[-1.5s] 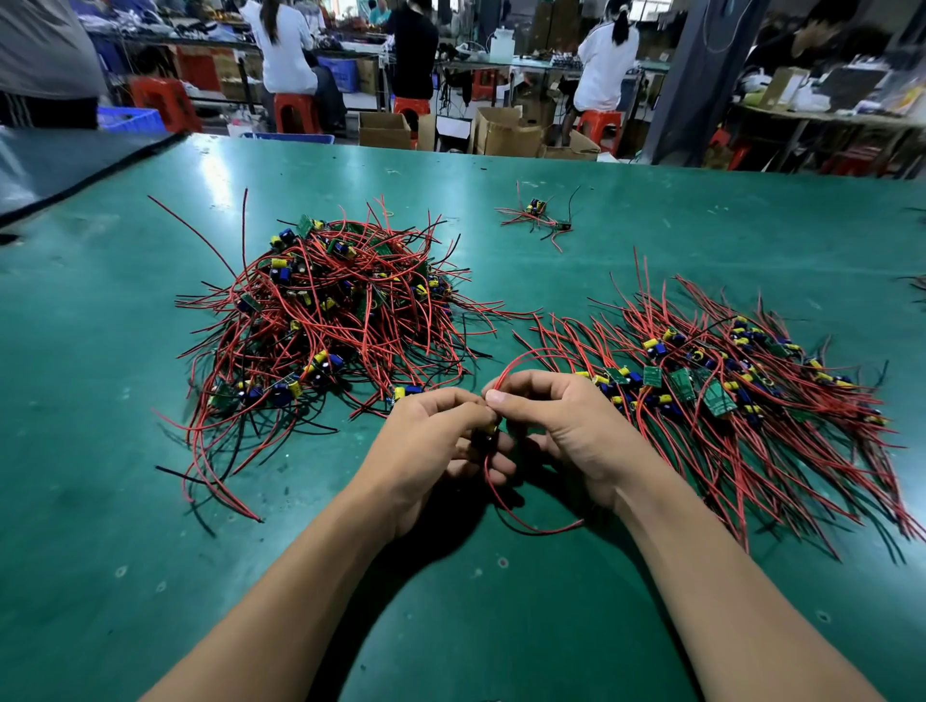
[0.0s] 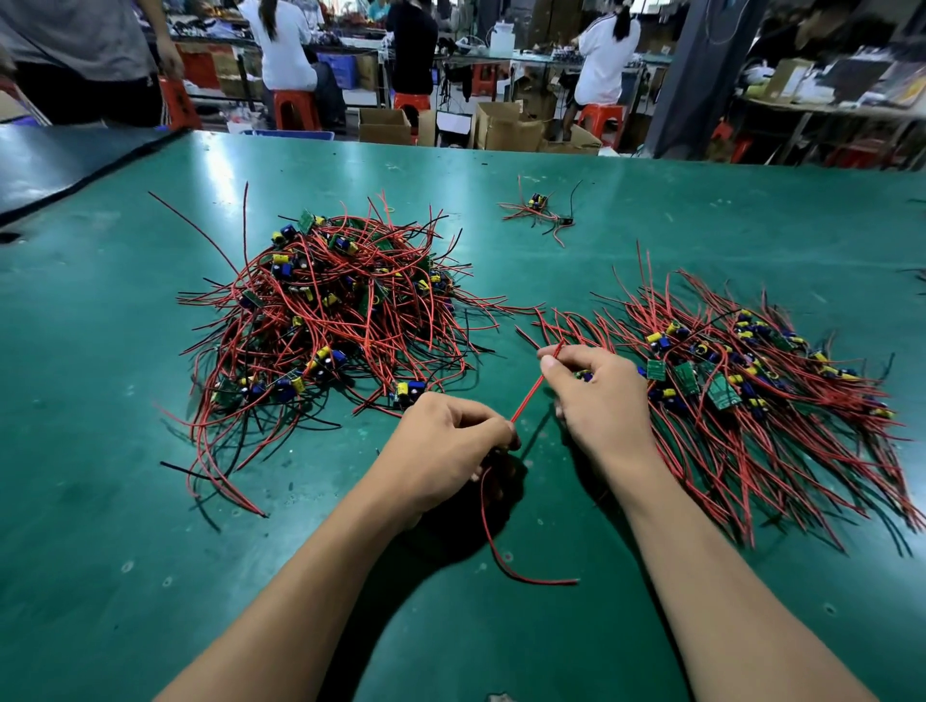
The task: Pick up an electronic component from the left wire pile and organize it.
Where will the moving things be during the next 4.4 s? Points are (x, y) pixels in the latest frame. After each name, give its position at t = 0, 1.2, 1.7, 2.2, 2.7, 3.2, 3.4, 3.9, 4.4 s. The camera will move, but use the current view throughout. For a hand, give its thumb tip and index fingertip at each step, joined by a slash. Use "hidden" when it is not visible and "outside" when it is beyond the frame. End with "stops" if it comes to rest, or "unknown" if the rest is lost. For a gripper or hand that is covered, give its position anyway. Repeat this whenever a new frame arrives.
small circuit board with red and black wires: (492, 452) (489, 452) (492, 435) (435, 348) (469, 337) (532, 353) (501, 386) (496, 419) (496, 433)
left hand: (510, 430)/(519, 448) (516, 428)/(519, 454) (507, 403)/(519, 428) (426, 324)/(444, 335) (448, 338)/(436, 349) (483, 352)/(509, 354) (505, 364)/(505, 386) (508, 413)/(517, 400) (499, 410)/(503, 409)
right hand: (549, 355)/(541, 356) (569, 328)/(565, 352) (608, 295)/(548, 341) (440, 419)/(450, 387) (499, 331)/(472, 326) (529, 332)/(504, 347) (494, 351)/(481, 375) (489, 371)/(478, 388) (490, 371)/(467, 390)

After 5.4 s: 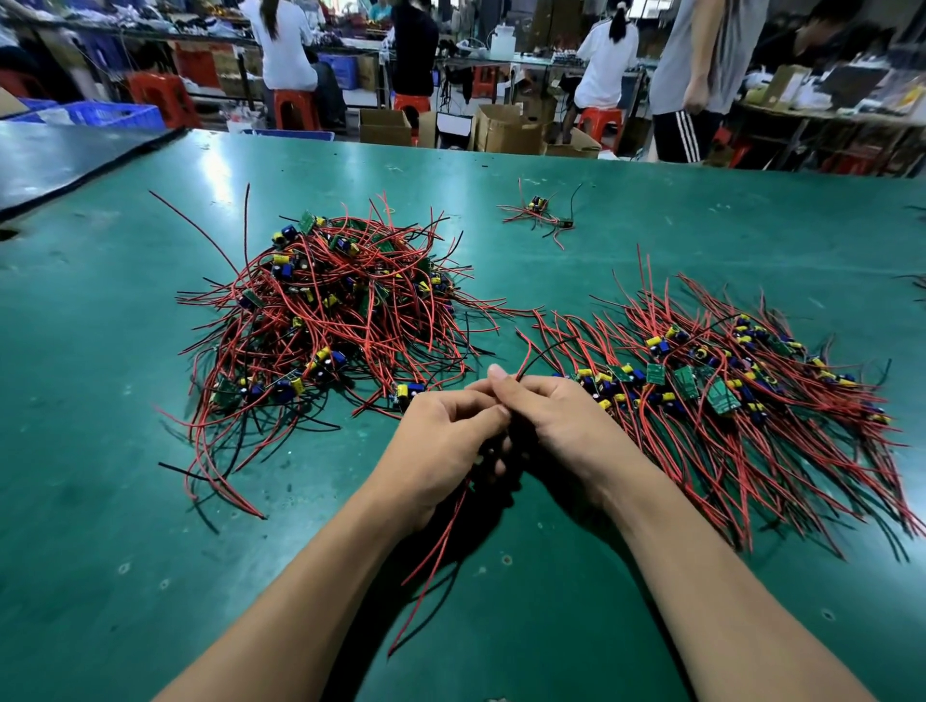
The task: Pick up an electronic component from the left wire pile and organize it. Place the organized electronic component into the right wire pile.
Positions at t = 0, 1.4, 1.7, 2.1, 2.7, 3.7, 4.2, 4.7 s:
small circuit board with red and black wires: (486, 454) (477, 455) (477, 456) (482, 426) (479, 416) hidden hidden hidden
small circuit board with red and black wires: (409, 392) (409, 392) (409, 392) (409, 392) hidden (418, 389) (433, 390) (493, 390)
left hand: (507, 412)/(515, 436) (512, 404)/(519, 435) (513, 405)/(521, 433) (459, 348)/(505, 380) (425, 330)/(489, 356) (425, 402)/(436, 364) (452, 389)/(443, 366) (499, 402)/(484, 385)
right hand: (485, 367)/(464, 399) (540, 336)/(536, 342) (557, 324)/(529, 369) (574, 312)/(548, 349) (474, 388)/(500, 399) (514, 394)/(525, 373) (540, 371)/(542, 364) (504, 356)/(496, 370)

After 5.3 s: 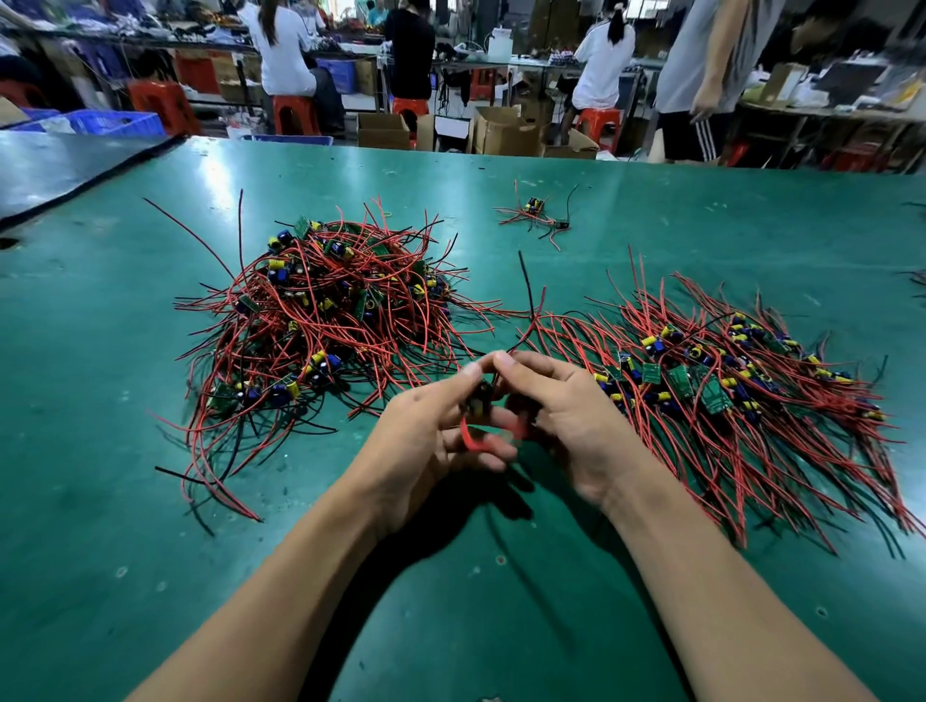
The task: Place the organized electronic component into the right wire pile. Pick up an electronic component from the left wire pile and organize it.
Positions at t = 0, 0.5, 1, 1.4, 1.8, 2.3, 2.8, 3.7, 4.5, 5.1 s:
small circuit board with red and black wires: (480, 401) (498, 423) (473, 434) (472, 439) (480, 445) (470, 450) (463, 457) (460, 457) (477, 475) (489, 435)
left hand: (479, 369)/(510, 387) (492, 402)/(527, 403) (483, 399)/(505, 412) (491, 401)/(507, 423) (500, 409)/(515, 429) (499, 397)/(507, 429) (503, 407)/(509, 441) (492, 409)/(497, 441) (517, 427)/(520, 455) (489, 413)/(505, 409)
right hand: (488, 361)/(476, 371) (502, 351)/(497, 366) (473, 385)/(451, 386) (485, 359)/(481, 386) (502, 349)/(522, 379) (479, 366)/(449, 380) (492, 350)/(478, 393) (485, 372)/(467, 391) (566, 336)/(546, 373) (554, 347)/(516, 376)

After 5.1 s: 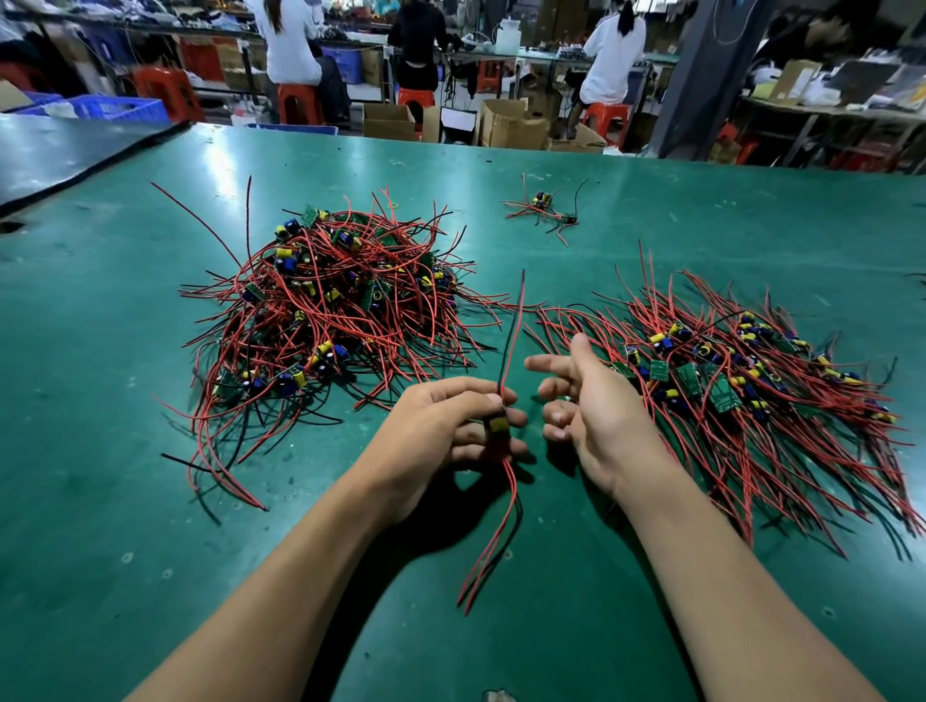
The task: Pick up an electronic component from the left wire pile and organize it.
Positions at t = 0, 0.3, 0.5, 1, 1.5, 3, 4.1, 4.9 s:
small circuit board with red and black wires: (496, 427) (468, 360) (470, 358) (487, 405) (509, 437) (508, 445) (507, 467) (492, 448)
left hand: (496, 405)/(512, 402) (472, 367)/(473, 349) (481, 370)/(472, 346) (496, 365)/(522, 400) (511, 413)/(523, 413) (518, 414)/(529, 422) (537, 423)/(531, 448) (513, 411)/(525, 433)
right hand: (562, 342)/(522, 370) (472, 402)/(489, 410) (503, 338)/(500, 406) (492, 363)/(500, 407) (482, 378)/(465, 398) (518, 343)/(506, 381) (534, 342)/(515, 378) (500, 356)/(477, 389)

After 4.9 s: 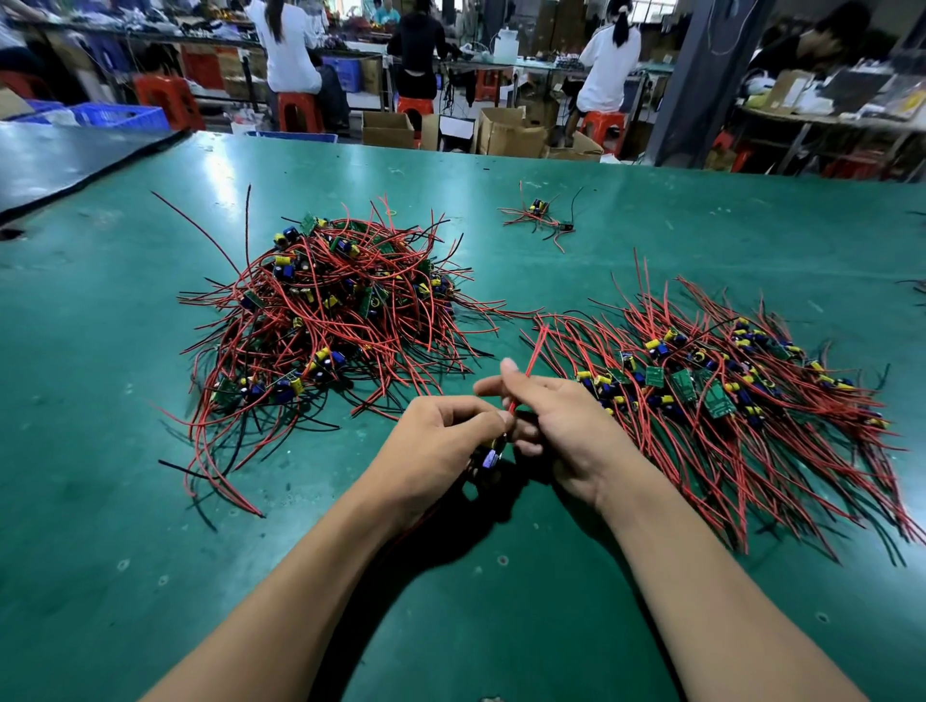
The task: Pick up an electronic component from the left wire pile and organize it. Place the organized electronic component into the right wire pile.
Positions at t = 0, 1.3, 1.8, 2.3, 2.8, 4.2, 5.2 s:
small circuit board with red and black wires: (489, 454) (496, 389) hidden hidden hidden hidden hidden
small circuit board with red and black wires: (330, 358) (330, 358) (330, 358) (329, 358) hidden (536, 334) (492, 446)
left hand: (510, 418)/(522, 440) (426, 330)/(490, 352) (453, 389)/(459, 383) (360, 371)/(315, 337) (397, 369)/(403, 384) (486, 393)/(485, 386) (512, 414)/(522, 429)
right hand: (497, 363)/(474, 395) (471, 395)/(483, 360) (569, 361)/(596, 327) (507, 399)/(521, 394) (499, 392)/(500, 397) (540, 338)/(508, 352) (483, 375)/(464, 390)

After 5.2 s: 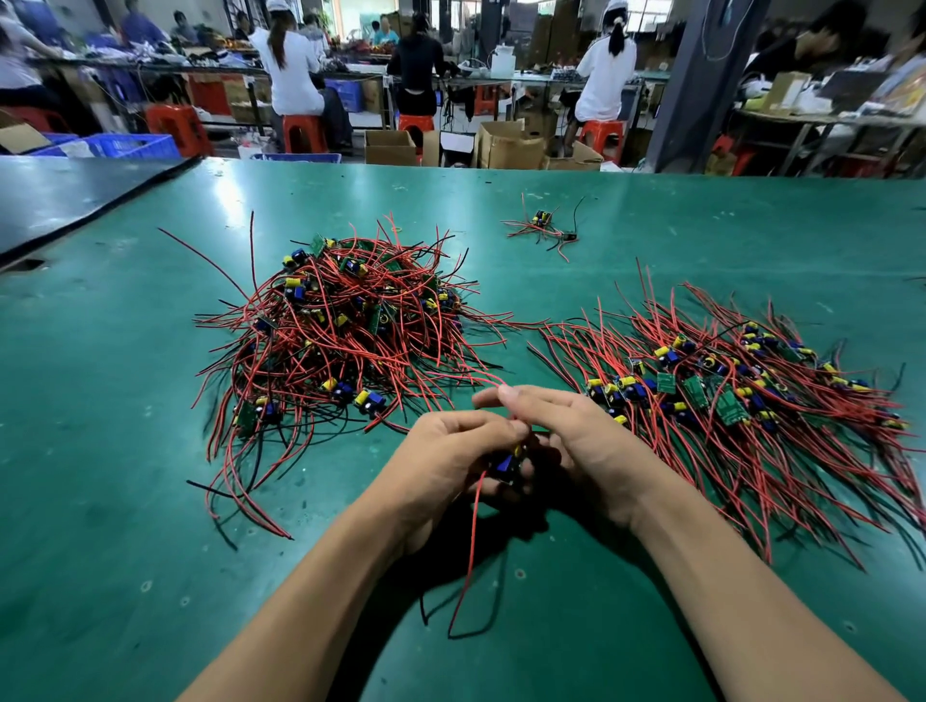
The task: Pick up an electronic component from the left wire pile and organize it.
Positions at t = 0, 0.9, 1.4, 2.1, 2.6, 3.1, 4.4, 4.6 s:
small circuit board with red and black wires: (505, 463) (493, 460) (492, 461) (490, 466) (497, 471) (492, 470) (491, 477) (493, 481)
left hand: (523, 429)/(534, 444) (508, 433)/(513, 438) (515, 419)/(526, 434) (516, 430)/(521, 450) (525, 432)/(531, 454) (514, 422)/(524, 441) (523, 435)/(528, 459) (530, 445)/(530, 468)
right hand: (494, 392)/(475, 406) (493, 400)/(492, 414) (498, 394)/(483, 407) (508, 365)/(485, 397) (549, 348)/(516, 363) (484, 384)/(462, 405) (536, 353)/(504, 383) (559, 345)/(546, 357)

